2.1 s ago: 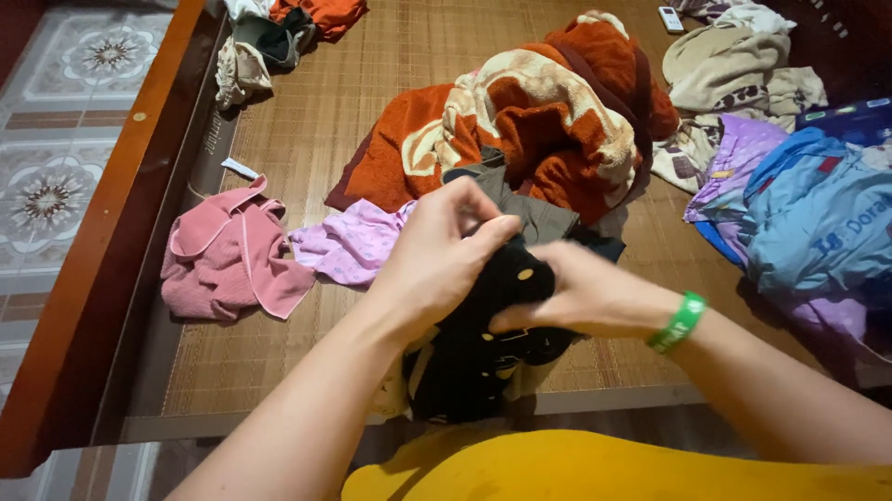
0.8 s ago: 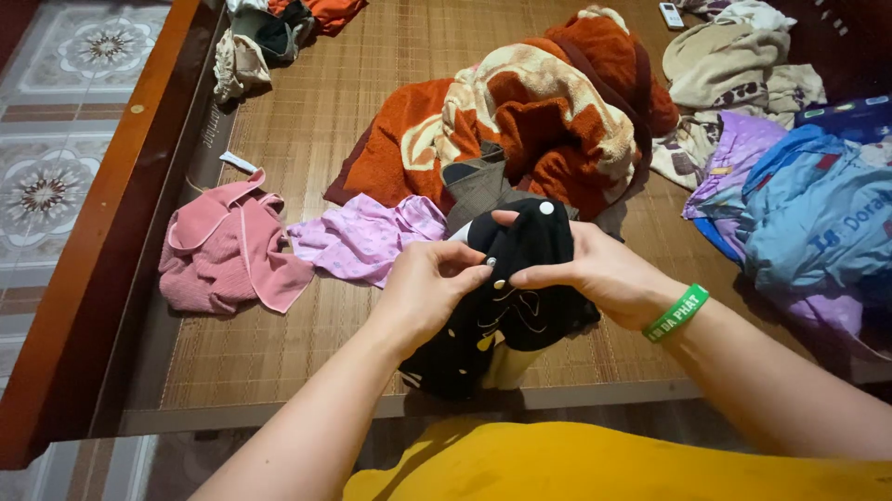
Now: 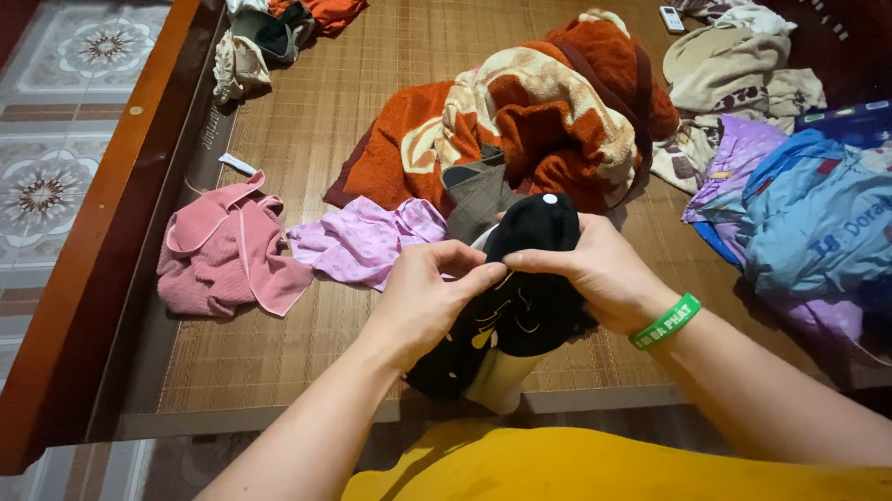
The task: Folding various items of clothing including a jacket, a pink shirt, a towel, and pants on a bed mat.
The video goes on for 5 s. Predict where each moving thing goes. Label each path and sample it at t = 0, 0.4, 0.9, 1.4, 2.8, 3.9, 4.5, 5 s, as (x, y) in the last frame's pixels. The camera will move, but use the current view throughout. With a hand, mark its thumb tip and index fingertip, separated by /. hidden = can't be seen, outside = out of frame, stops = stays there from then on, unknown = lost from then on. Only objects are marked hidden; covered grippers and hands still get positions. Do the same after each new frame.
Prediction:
black and white varsity jacket: (505, 306) (489, 286) (466, 246) (473, 288) (490, 316) (485, 321) (504, 314) (499, 330)
left hand: (499, 270)/(490, 271) (484, 213)/(490, 222) (468, 163)/(480, 170) (465, 201)/(473, 210) (484, 262)/(473, 253) (500, 229)/(498, 233) (470, 219)/(478, 227) (469, 221)/(472, 237)
right hand: (514, 262)/(508, 235) (557, 205)/(589, 187) (483, 285)/(467, 240) (470, 281)/(468, 252) (532, 247)/(533, 238) (516, 269)/(513, 240) (548, 248)/(559, 230) (520, 271)/(512, 260)

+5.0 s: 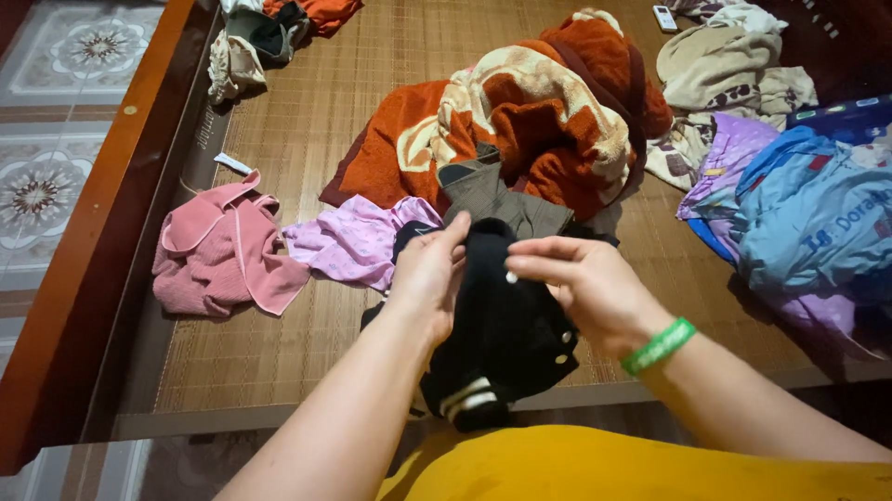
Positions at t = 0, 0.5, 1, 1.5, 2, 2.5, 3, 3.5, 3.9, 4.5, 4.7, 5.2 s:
black and white varsity jacket: (495, 327) (497, 322) (492, 331) (489, 331) (483, 316) (492, 329) (493, 351) (495, 352) (499, 353) (510, 347) (473, 312) (470, 273)
left hand: (465, 219)/(468, 235) (505, 274)/(484, 275) (498, 285)/(495, 286) (491, 282)/(492, 285) (466, 241)/(453, 252) (486, 286)/(484, 261) (490, 274)/(490, 272) (503, 279)/(501, 256) (506, 293)/(496, 286) (527, 290)/(532, 285) (428, 254)/(447, 275) (488, 317)/(479, 264)
right hand: (516, 268)/(509, 258) (527, 265)/(521, 243) (519, 272)/(538, 252) (513, 277)/(532, 275) (528, 290)/(528, 261) (526, 272)/(515, 275) (528, 275)/(524, 265) (530, 274)/(528, 266) (527, 291)/(523, 283) (505, 285)/(497, 287) (501, 336)/(479, 322) (549, 229)/(563, 201)

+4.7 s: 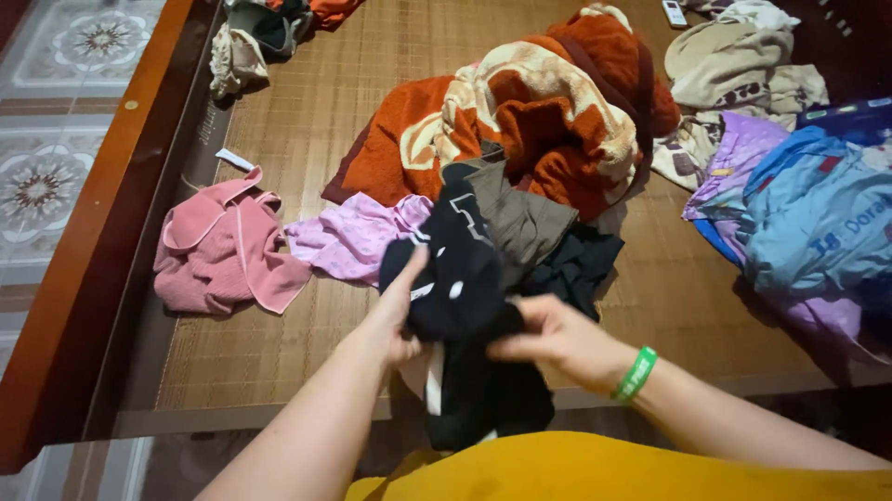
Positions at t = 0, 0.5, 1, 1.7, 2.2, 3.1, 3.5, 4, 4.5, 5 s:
black and white varsity jacket: (471, 313) (468, 274) (481, 301) (496, 274) (489, 303) (516, 280) (523, 302) (506, 302) (480, 317) (450, 246)
left hand: (427, 254)/(446, 275) (486, 319)/(478, 266) (444, 312)/(390, 263) (433, 199)/(441, 194) (372, 192)/(372, 186) (505, 272)/(518, 259) (422, 291)/(447, 275) (461, 221)/(475, 212) (452, 288)/(447, 278) (431, 304)/(440, 267)
right hand: (499, 339)/(477, 323) (549, 230)/(563, 202) (548, 265)/(531, 248) (584, 339)/(556, 281) (615, 294)/(617, 288) (542, 296)/(533, 253) (565, 266)/(552, 210) (561, 275)/(530, 246) (516, 258)/(507, 241) (506, 295)/(496, 274)

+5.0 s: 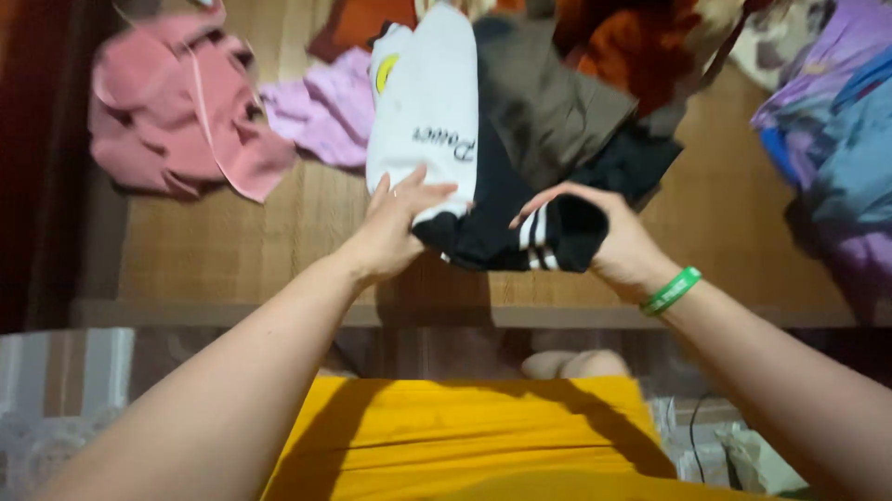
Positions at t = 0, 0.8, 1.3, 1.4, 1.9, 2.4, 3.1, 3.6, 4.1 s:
black and white varsity jacket: (474, 174) (429, 206) (314, 233) (290, 234) (302, 217) (266, 216) (198, 239) stops
light pink patterned shirt: (323, 111) (323, 111) (323, 111) (323, 111) (323, 111) (323, 111) (411, 182) (494, 172) (408, 98)
left hand: (438, 238)/(454, 195) (402, 183)/(343, 186) (309, 200)/(308, 177) (289, 210)/(298, 188) (279, 244)/(273, 198) (224, 238)/(237, 185) (397, 181)/(420, 193) (493, 125)/(517, 129) outside
right hand: (537, 248)/(527, 218) (455, 181)/(460, 201) (338, 243)/(329, 274) (308, 255)/(317, 283) (319, 244)/(308, 200) (371, 184)/(378, 143) (456, 241)/(450, 225) (541, 215)/(529, 197) (571, 194)/(555, 176)

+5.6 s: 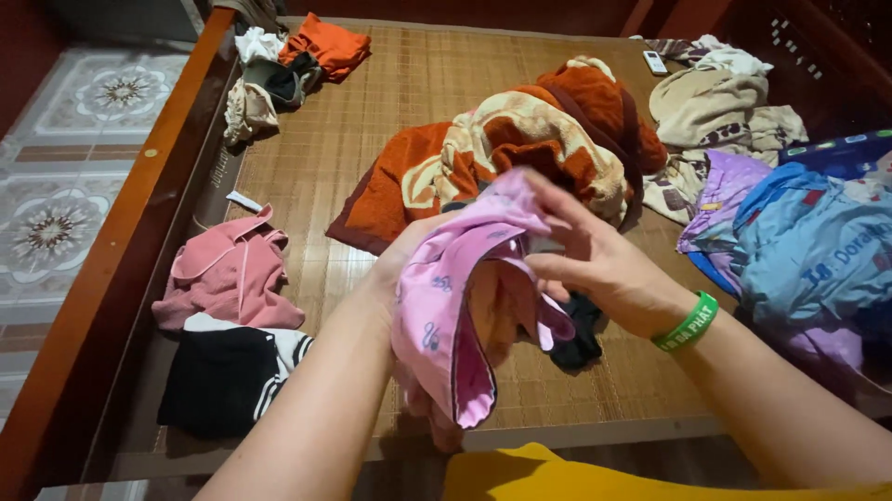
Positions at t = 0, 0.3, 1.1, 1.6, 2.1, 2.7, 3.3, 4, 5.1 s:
light pink patterned shirt: (467, 299) (515, 292) (459, 320) (431, 328) (472, 324) (521, 318) (530, 305) (488, 313) (499, 306)
left hand: (470, 204)/(507, 214) (382, 203)/(467, 236) (477, 224)/(488, 247) (441, 244)/(456, 254) (500, 272)/(491, 292) (525, 313)/(495, 275) (506, 310)/(501, 274) (491, 226)/(518, 248) (502, 263)/(482, 243)
right hand: (537, 254)/(524, 187) (586, 204)/(572, 208) (518, 315)/(495, 274) (516, 259)/(510, 260) (540, 241)/(521, 250) (576, 272)/(555, 270) (555, 256)/(530, 263) (552, 234)/(523, 257) (552, 252)/(524, 246)

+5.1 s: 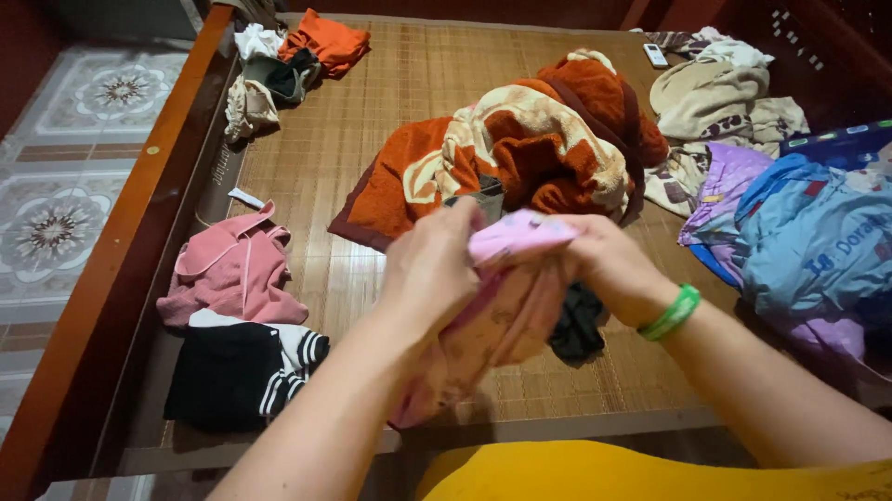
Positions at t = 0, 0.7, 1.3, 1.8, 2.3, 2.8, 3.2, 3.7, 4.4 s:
light pink patterned shirt: (495, 299) (521, 285) (468, 283) (459, 269) (460, 288) (477, 248) (474, 250) (453, 344) (443, 281)
left hand: (496, 255)/(476, 236) (455, 244)/(476, 255) (463, 198)/(507, 213) (410, 160)/(468, 166) (457, 209)/(470, 207) (482, 288)/(467, 258) (404, 271)/(428, 274) (464, 221)/(459, 211) (402, 240)/(404, 221)
right hand: (546, 244)/(518, 238) (580, 236)/(536, 239) (552, 258)/(546, 262) (525, 262)/(515, 237) (495, 246)/(455, 253) (545, 167)/(518, 156) (582, 160)/(603, 135) (462, 342)/(445, 319) (542, 236)/(536, 244)

